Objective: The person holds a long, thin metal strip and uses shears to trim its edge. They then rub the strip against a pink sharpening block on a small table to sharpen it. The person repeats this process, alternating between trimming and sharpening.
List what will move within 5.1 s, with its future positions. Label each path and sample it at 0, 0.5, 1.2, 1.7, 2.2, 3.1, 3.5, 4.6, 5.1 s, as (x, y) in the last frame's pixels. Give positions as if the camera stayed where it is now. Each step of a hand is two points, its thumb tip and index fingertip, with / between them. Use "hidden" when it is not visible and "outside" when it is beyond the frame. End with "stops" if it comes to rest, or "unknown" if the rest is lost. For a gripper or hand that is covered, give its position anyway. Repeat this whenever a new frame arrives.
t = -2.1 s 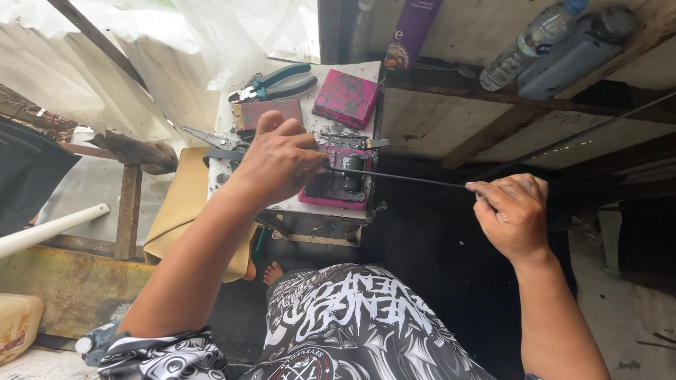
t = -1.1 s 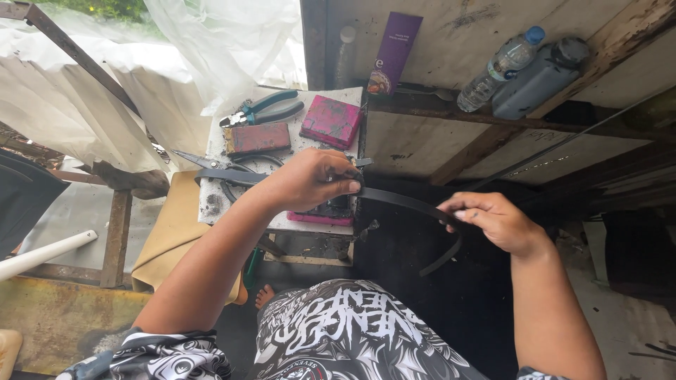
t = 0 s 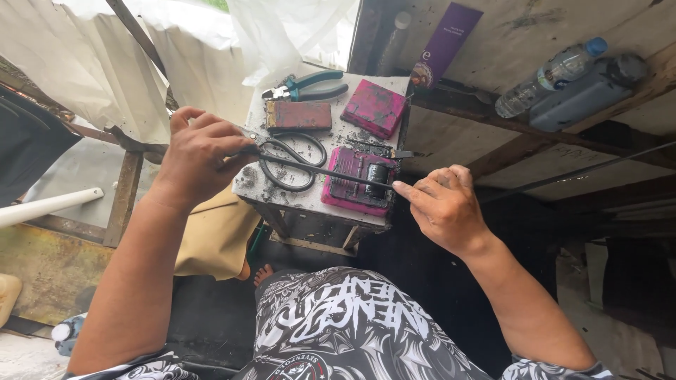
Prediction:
long thin black strip: (343, 176) (385, 188) (436, 200) (438, 201) (430, 196) (327, 171) (356, 179) (457, 204) (456, 205)
left hand: (255, 155)/(254, 146) (301, 166)/(297, 165) (381, 187)/(368, 184) (397, 177)/(391, 173) (408, 179)/(405, 177) (232, 151)/(233, 143) (277, 159)/(275, 155) (390, 189)/(374, 184) (384, 166)/(376, 166)
right hand: (412, 193)/(396, 190) (456, 207)/(441, 203) (520, 225)/(507, 218) (525, 227)/(508, 217) (478, 208)/(459, 200) (409, 188)/(393, 182) (446, 197)/(431, 194) (533, 230)/(526, 222) (519, 233)/(504, 225)

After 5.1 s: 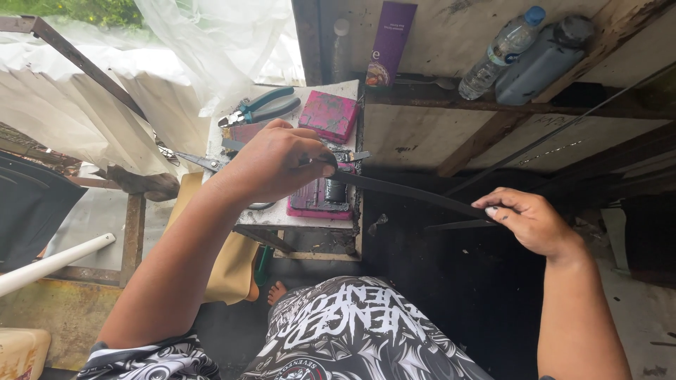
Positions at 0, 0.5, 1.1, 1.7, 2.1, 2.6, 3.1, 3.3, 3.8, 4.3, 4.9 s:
long thin black strip: (417, 194) (404, 184) (343, 175) (299, 177) (284, 184) (324, 187) (366, 190) (381, 191) (421, 198) (466, 204) (512, 192)
left hand: (331, 169)/(327, 170) (340, 162)/(339, 155) (262, 167)/(266, 154) (161, 172)/(153, 165) (160, 183)/(155, 180) (204, 182)/(201, 181) (248, 183)/(243, 185) (257, 175)/(249, 192) (303, 184)/(297, 193) (359, 189)/(345, 191) (368, 177)/(365, 175)
right hand: (491, 211)/(476, 206) (456, 183)/(437, 187) (412, 184)/(398, 182) (388, 181)/(370, 177) (368, 181)/(351, 180) (408, 187)/(393, 186) (450, 195)/(439, 196) (471, 197)/(452, 195) (507, 207)/(495, 203) (559, 222)/(546, 213) (630, 229)/(618, 218)

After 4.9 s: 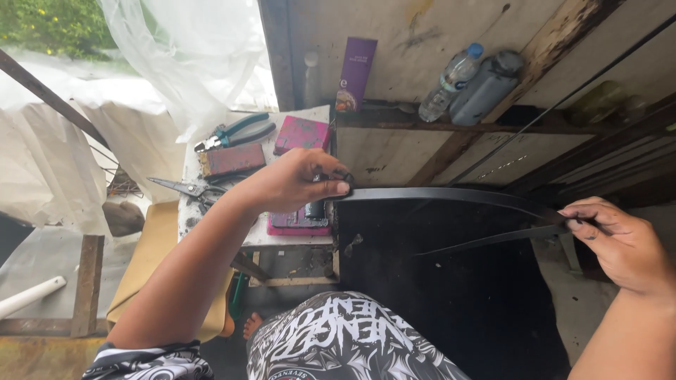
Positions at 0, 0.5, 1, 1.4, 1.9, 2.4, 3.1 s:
long thin black strip: (475, 196) (494, 167) (476, 167) (435, 188) (335, 196) (331, 201) (404, 206)
left hand: (349, 188)/(345, 188) (338, 195)/(336, 191) (320, 195)/(322, 185) (277, 202)/(286, 193) (196, 189)/(192, 195) (204, 202)/(203, 208) (293, 204)/(288, 205)
right hand: (573, 224)/(563, 215) (568, 211)/(565, 198) (549, 212)/(544, 201) (518, 210)/(509, 202) (414, 200)/(403, 198) (405, 198)/(398, 200) (476, 212)/(466, 208)

